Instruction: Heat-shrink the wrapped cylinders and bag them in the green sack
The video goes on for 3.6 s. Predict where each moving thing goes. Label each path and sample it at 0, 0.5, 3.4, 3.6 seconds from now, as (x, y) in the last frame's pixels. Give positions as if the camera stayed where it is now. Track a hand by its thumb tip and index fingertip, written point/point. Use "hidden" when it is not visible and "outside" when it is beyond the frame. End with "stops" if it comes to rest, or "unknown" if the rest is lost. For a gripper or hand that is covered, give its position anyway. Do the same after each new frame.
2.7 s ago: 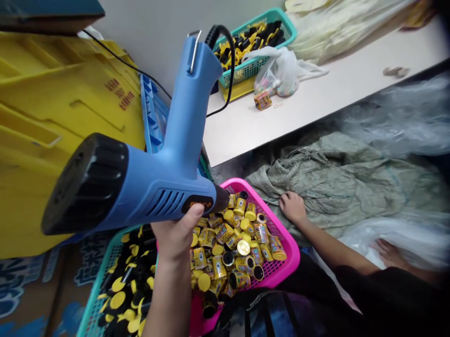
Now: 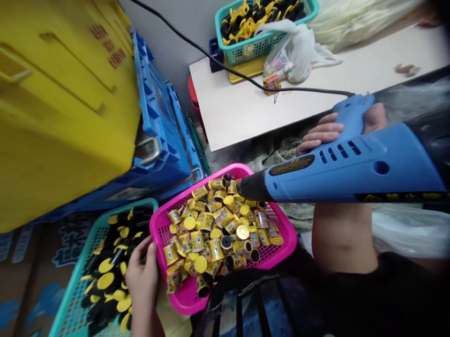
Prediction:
blue heat gun: (355, 167) (357, 178) (184, 235) (169, 235)
pink plastic basket: (221, 236) (220, 236) (127, 303) (127, 303)
left hand: (154, 243)/(152, 239) (155, 244)/(154, 239) (139, 291)/(100, 302) (132, 303)/(100, 298)
right hand: (384, 106)/(336, 119) (377, 108)/(334, 121) (153, 218)/(162, 192) (153, 223)/(165, 211)

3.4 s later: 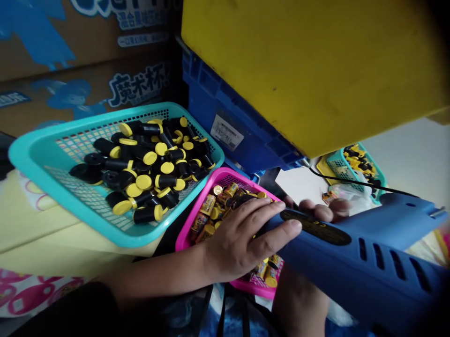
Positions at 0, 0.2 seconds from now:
left hand: (272, 236)/(293, 227) (285, 245)/(304, 229)
right hand: (404, 247)/(339, 207) (379, 239)/(327, 216)

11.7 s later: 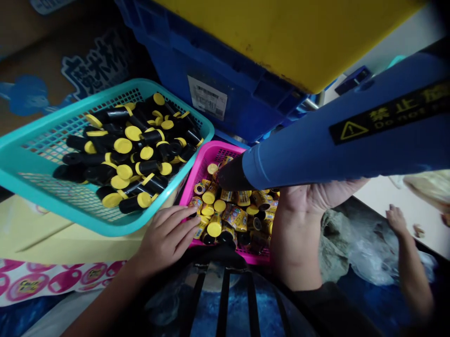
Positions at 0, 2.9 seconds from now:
left hand: (192, 227)/(201, 220) (213, 174)/(217, 166)

